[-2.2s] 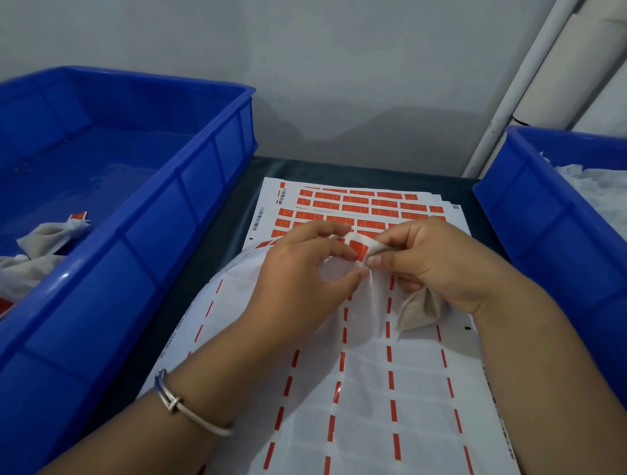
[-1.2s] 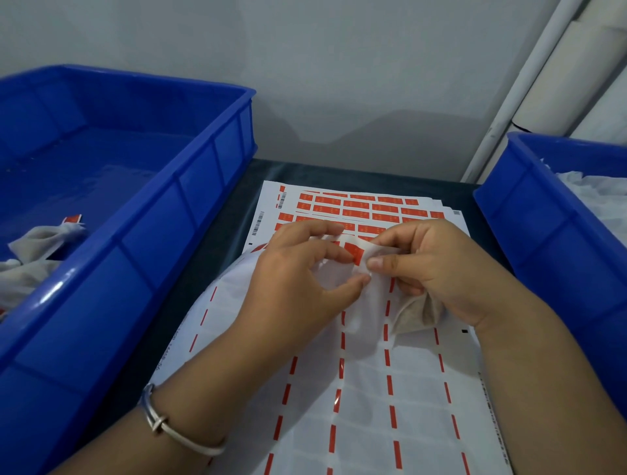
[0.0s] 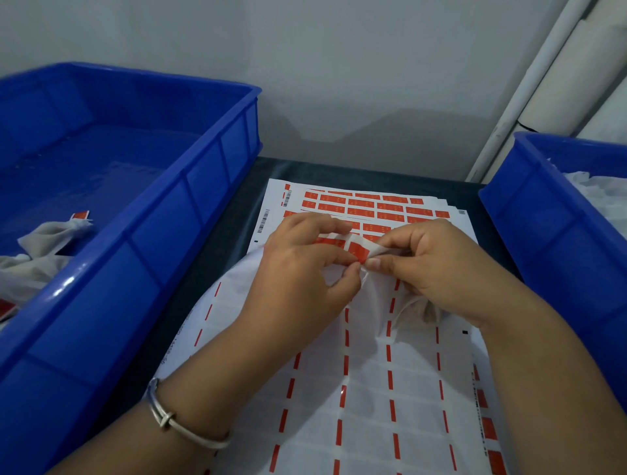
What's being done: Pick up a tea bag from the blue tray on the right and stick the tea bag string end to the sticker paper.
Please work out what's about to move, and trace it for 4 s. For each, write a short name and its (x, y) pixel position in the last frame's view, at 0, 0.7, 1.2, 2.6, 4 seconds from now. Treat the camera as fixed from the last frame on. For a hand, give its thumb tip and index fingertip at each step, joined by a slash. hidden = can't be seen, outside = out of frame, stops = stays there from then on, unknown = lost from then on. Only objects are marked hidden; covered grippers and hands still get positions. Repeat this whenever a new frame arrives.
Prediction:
white tea bag with string: (419, 310) (421, 314) (406, 308) (349, 322) (371, 318)
red sticker label: (358, 252) (323, 231) (307, 224) (367, 243) (377, 246)
left hand: (364, 263)/(359, 254) (317, 223)/(327, 240) (301, 211)/(321, 220) (348, 243)/(362, 238) (351, 253)/(380, 243)
right hand: (357, 258)/(365, 268) (362, 255)/(373, 253) (370, 261)/(365, 249) (375, 224)/(379, 161) (371, 216)/(383, 164)

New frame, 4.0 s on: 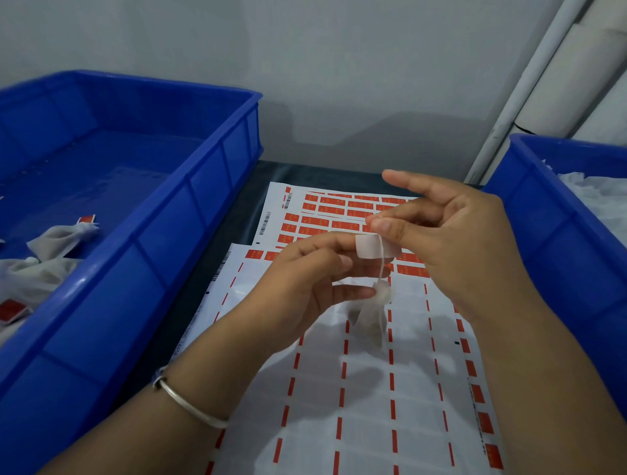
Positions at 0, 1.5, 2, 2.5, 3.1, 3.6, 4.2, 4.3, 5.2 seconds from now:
white tea bag with string: (370, 315) (355, 332) (344, 339) (68, 147) hidden hidden hidden hidden hidden
white tea bag with string: hidden hidden hidden hidden hidden hidden outside outside (404, 342)
red sticker label: (375, 246) (394, 278) (396, 264) outside hidden hidden hidden hidden hidden
left hand: (350, 253)/(378, 243) (392, 274)/(399, 273) (393, 255)/(391, 256) outside (247, 212)/(243, 200) (455, 380)/(457, 364) (448, 367)/(452, 363) (450, 365)/(457, 361) (376, 308)/(384, 302)
right hand: (369, 217)/(380, 167) (384, 227)/(380, 169) (393, 268)/(410, 193) (433, 318)/(462, 228) (369, 378)/(353, 356) outside outside outside (434, 296)/(438, 299)

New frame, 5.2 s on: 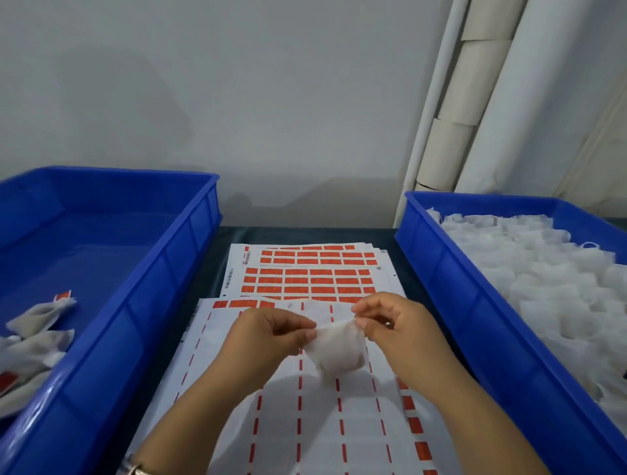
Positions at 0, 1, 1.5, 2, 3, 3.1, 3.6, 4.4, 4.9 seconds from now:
white tea bag with string: (336, 348) (361, 319) (362, 334) (353, 335) (347, 324) (347, 325) (350, 335) (366, 337) (355, 339)
left hand: (316, 328)/(321, 322) (313, 269)/(319, 268) (297, 278)/(297, 275) (350, 322)/(349, 327) (333, 296)/(342, 305) (333, 296)/(343, 306) (339, 318)/(337, 292) (348, 316)/(358, 298) (342, 311)/(341, 314)
right hand: (352, 312)/(350, 312) (341, 307)/(340, 315) (347, 316)/(343, 311) (329, 326)/(326, 321) (335, 319)/(339, 306) (336, 318)/(340, 307) (339, 315)/(339, 320) (347, 312)/(338, 314) (342, 309)/(332, 312)

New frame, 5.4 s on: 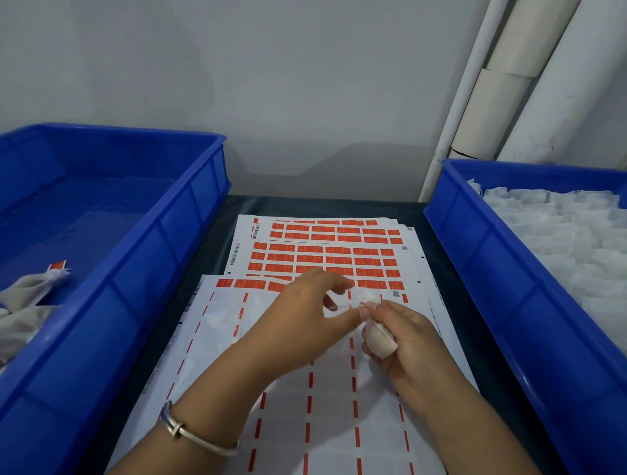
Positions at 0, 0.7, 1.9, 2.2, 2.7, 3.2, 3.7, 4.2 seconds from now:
white tea bag with string: (377, 334) (382, 338) (292, 322) (303, 317) (336, 320) stops
red sticker label: (276, 287) (276, 287) (276, 287) (276, 287) (283, 275) stops
mostly used white sticker sheet: (294, 374) (294, 374) (294, 374) (294, 374) (296, 362) stops
left hand: (369, 304)/(362, 285) (329, 273)/(326, 284) (286, 249)/(287, 244) (272, 282)/(265, 263) (286, 268)/(280, 245) (301, 276)/(293, 272) (293, 278)/(289, 266) (295, 277)/(292, 267)
right hand: (364, 299)/(355, 301) (363, 312)/(359, 302) (289, 259)/(279, 268) (283, 255)/(280, 261) (290, 278)/(294, 277) (286, 274)/(295, 252) stops

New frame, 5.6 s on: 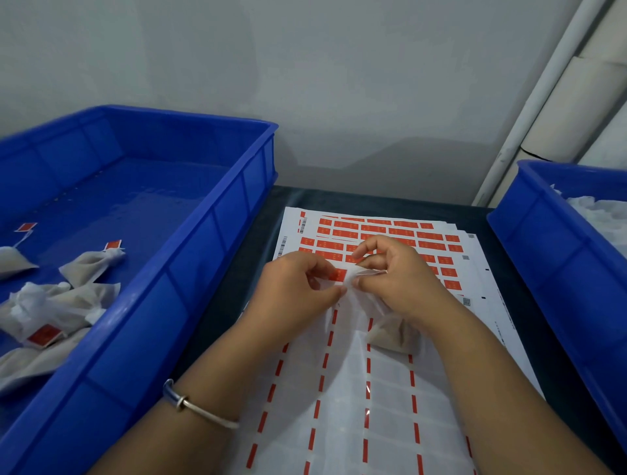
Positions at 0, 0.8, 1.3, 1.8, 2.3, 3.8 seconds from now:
red sticker label: (337, 275) (336, 275) (334, 274) (302, 262) (330, 274) (391, 275)
mostly used white sticker sheet: (345, 372) (343, 373) (343, 373) (343, 372) (343, 387) (343, 387)
left hand: (350, 284)/(343, 270) (337, 279)/(339, 270) (335, 268)/(336, 271) (303, 255)/(308, 261) (317, 266)/(326, 270) (373, 277)/(388, 277)
right hand: (342, 276)/(350, 257) (328, 279)/(345, 247) (329, 278)/(344, 248) (339, 282)/(351, 248) (380, 256)/(374, 242) (393, 248)/(413, 212)

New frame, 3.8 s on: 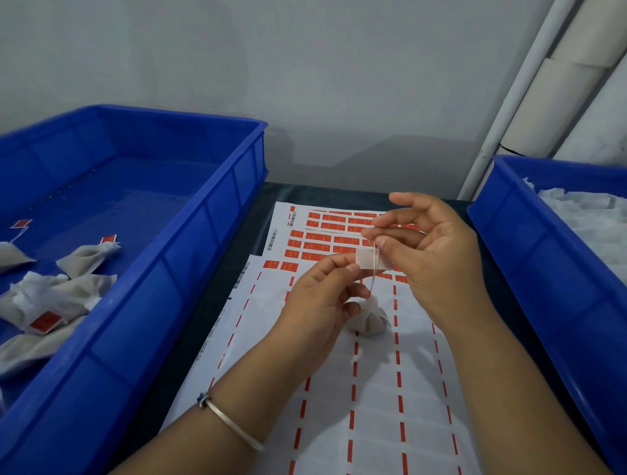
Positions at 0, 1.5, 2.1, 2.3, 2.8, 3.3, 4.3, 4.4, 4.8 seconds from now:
white tea bag with string: (369, 317) (354, 324) (358, 329) (356, 335) (351, 336) (333, 358) hidden hidden hidden
red sticker label: (369, 258) (364, 265) (370, 271) (375, 277) (372, 282) (376, 286) hidden hidden hidden
left hand: (355, 262)/(368, 261) (365, 268)/(373, 259) (364, 267)/(373, 265) (369, 276)/(379, 275) (367, 283)/(371, 270) (390, 291)/(385, 287) (119, 198)/(113, 182) (215, 227)/(212, 219) (453, 420)/(428, 357)
right hand: (371, 233)/(387, 199) (360, 241)/(358, 242) (369, 237)/(358, 243) (364, 240)/(353, 253) (357, 251)/(355, 244) (358, 262)/(388, 196) (283, 332)/(266, 338) (352, 303)/(343, 305) outside

